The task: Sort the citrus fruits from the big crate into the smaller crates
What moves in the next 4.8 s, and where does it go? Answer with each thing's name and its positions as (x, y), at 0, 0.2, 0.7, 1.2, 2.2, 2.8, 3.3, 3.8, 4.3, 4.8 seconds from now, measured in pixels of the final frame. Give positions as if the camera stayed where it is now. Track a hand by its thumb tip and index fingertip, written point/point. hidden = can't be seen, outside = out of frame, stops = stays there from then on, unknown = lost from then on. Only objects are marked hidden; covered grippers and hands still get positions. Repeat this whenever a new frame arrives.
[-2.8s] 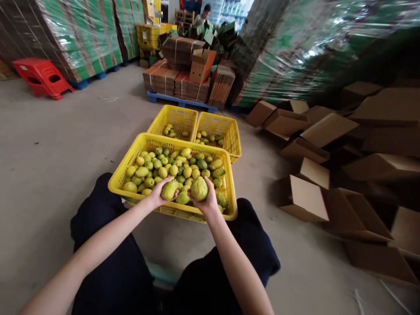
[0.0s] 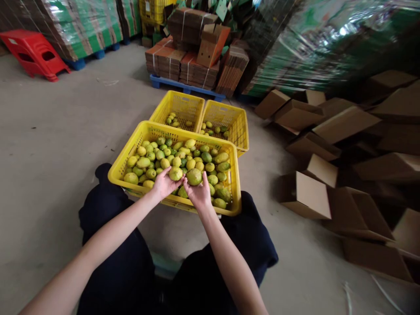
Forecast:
yellow-green lemon: (175, 174) (176, 175) (176, 176) (177, 173) (156, 228) (188, 116) hidden hidden hidden hidden
large bumpy light green citrus: (194, 177) (195, 178) (195, 181) (196, 180) (208, 180) (215, 191) (173, 249) (232, 122) hidden hidden
left hand: (172, 168)/(181, 166) (172, 169)/(181, 168) (174, 169)/(179, 168) (179, 170)/(177, 164) (162, 205)/(167, 206) (164, 153)/(163, 155) (154, 180)/(154, 182) stops
right hand: (201, 171)/(191, 167) (201, 170)/(192, 169) (205, 171)/(198, 169) (197, 174)/(197, 171) (212, 169)/(212, 169) (221, 180)/(220, 182) (170, 245)/(167, 239) (238, 126)/(232, 133) (212, 186)/(211, 184) (205, 160)/(208, 155)

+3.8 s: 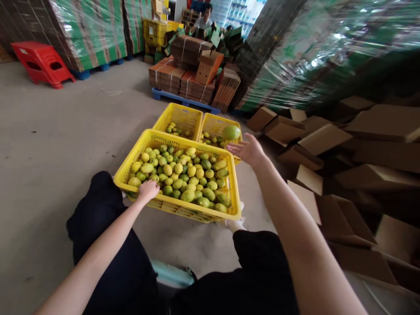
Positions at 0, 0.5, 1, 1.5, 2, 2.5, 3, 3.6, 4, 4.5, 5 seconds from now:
dark green oblong citrus: (206, 164) (206, 164) (205, 163) (217, 160) (239, 180) (263, 182) (259, 174) (219, 207) (212, 176) (211, 167) (219, 165)
half-green, half-yellow lemon: hidden hidden hidden hidden hidden hidden (205, 164) (193, 175) (189, 168) (192, 164) (199, 163)
left hand: (157, 186)/(156, 188) (157, 187)/(157, 187) (158, 186)/(158, 188) (159, 186)/(159, 190) (171, 182)/(172, 186) unknown
right hand: (236, 136)/(231, 142) (213, 191)/(212, 190) (204, 167)/(207, 162) (220, 156)/(219, 160) (242, 178)/(231, 176) (263, 180)/(250, 182) (262, 168)/(248, 171) (209, 210)/(215, 189) (200, 182)/(211, 166) (199, 174)/(210, 162) (211, 171)/(216, 163)

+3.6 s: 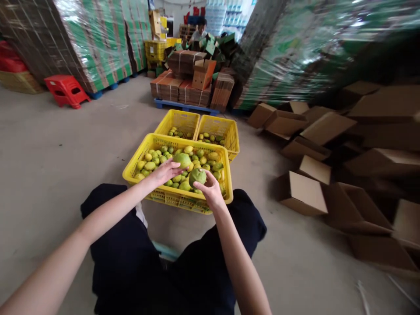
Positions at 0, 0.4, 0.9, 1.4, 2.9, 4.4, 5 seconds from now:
dark green oblong citrus: (198, 179) (193, 158) (196, 154) (199, 150) (201, 160) (202, 147) (199, 151)
half-green, half-yellow lemon: (182, 161) (179, 156) (183, 155) (187, 152) (187, 159) (191, 150) (189, 148)
left hand: (180, 164)/(185, 160) (184, 166)/(181, 150) (182, 161)/(187, 151) (190, 156)/(190, 153) (189, 152)/(189, 163) (194, 157)/(191, 146) (188, 143)/(189, 152)
right hand: (192, 184)/(199, 170) (186, 165)/(196, 154) (189, 162)/(198, 152) (196, 157)/(201, 152) (203, 158)/(196, 160) (199, 155)/(209, 149) (202, 153)/(203, 153)

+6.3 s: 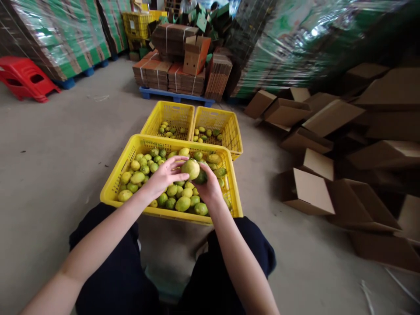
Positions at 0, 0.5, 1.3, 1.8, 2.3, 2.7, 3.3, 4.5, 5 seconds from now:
dark green oblong citrus: (199, 175) (187, 175) (196, 177) (199, 175) (197, 186) (199, 188) (203, 175) stops
half-green, half-yellow lemon: (190, 169) (169, 170) (170, 166) (175, 164) (171, 178) (172, 180) (172, 166) (180, 168) (171, 166)
left hand: (188, 175)/(188, 159) (173, 160)/(174, 163) (173, 154)/(176, 157) (173, 152)/(179, 153) (181, 159)/(180, 178) (182, 164)/(178, 182) (173, 156)/(172, 154) (181, 159)/(183, 156) (166, 149)/(169, 154)
right hand: (198, 164)/(199, 165) (190, 163)/(188, 167) (199, 166)/(194, 164) (201, 161)/(197, 163) (197, 168)/(195, 173) (197, 165)/(196, 175) (210, 162)/(207, 162) (214, 153)/(203, 158) (208, 157)/(199, 161)

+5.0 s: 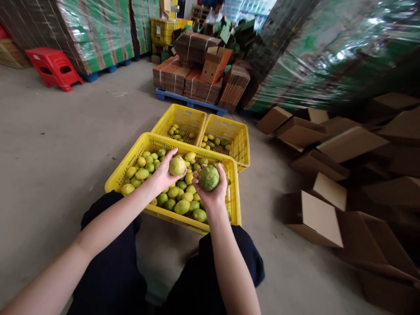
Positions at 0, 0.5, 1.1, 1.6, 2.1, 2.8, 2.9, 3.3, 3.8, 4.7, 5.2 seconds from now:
dark green oblong citrus: (209, 179) (234, 192) (225, 204) (184, 232) (217, 181) hidden hidden hidden hidden hidden hidden
half-green, half-yellow lemon: (177, 166) (175, 280) (195, 125) hidden hidden hidden hidden hidden hidden hidden hidden
smooth yellow lemon: hidden hidden hidden hidden hidden hidden hidden (200, 182) (195, 167) (170, 178) (174, 173)
left hand: (175, 150)/(178, 154) (190, 290)/(191, 288) (180, 178)/(182, 181) (172, 208)/(173, 204) (171, 198)/(171, 192) (160, 197)/(168, 196) (160, 197)/(164, 193) (156, 195)/(159, 192) (173, 182)/(174, 165) (171, 185)/(174, 173) (181, 180)/(179, 170)
right hand: (215, 163)/(206, 166) (239, 181)/(232, 178) (229, 191)/(224, 191) (179, 219)/(179, 220) (209, 174)/(208, 176) (219, 191)/(220, 188) (213, 184)/(215, 179) (196, 174)/(198, 175) (196, 165)/(195, 171) (219, 168)/(215, 164) (214, 168)/(220, 163)

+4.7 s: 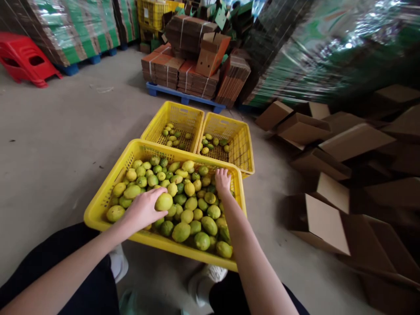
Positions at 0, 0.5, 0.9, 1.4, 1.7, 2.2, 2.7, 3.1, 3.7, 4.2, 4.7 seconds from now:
smooth yellow lemon: (163, 202) (168, 198) (180, 203) (185, 208) (179, 206) (180, 203) (178, 194) (177, 196) (176, 197) (191, 207) (194, 205)
large bumpy yellow citrus: (222, 178) (217, 175) (220, 220) (209, 215) (206, 214) (201, 224) (195, 217) (194, 221) (192, 219) (219, 210) (223, 207)
left hand: (165, 211)/(168, 194) (176, 209)/(174, 192) (189, 212)/(182, 191) (188, 224)/(192, 199) (184, 221)/(190, 198) (178, 190)/(186, 205) (177, 183)/(185, 188) (175, 185)/(185, 188) (176, 187)/(183, 193) (194, 222)/(197, 201) (198, 227)/(184, 200)
right hand: (219, 177)/(215, 172) (215, 180)/(221, 173) (226, 218)/(211, 202) (195, 223)/(212, 203) (189, 222)/(208, 206) (211, 208)/(192, 203) (200, 205)/(192, 201) (191, 223)/(190, 204) (205, 206)/(185, 202) (203, 211)/(231, 201) (205, 213)/(230, 199)

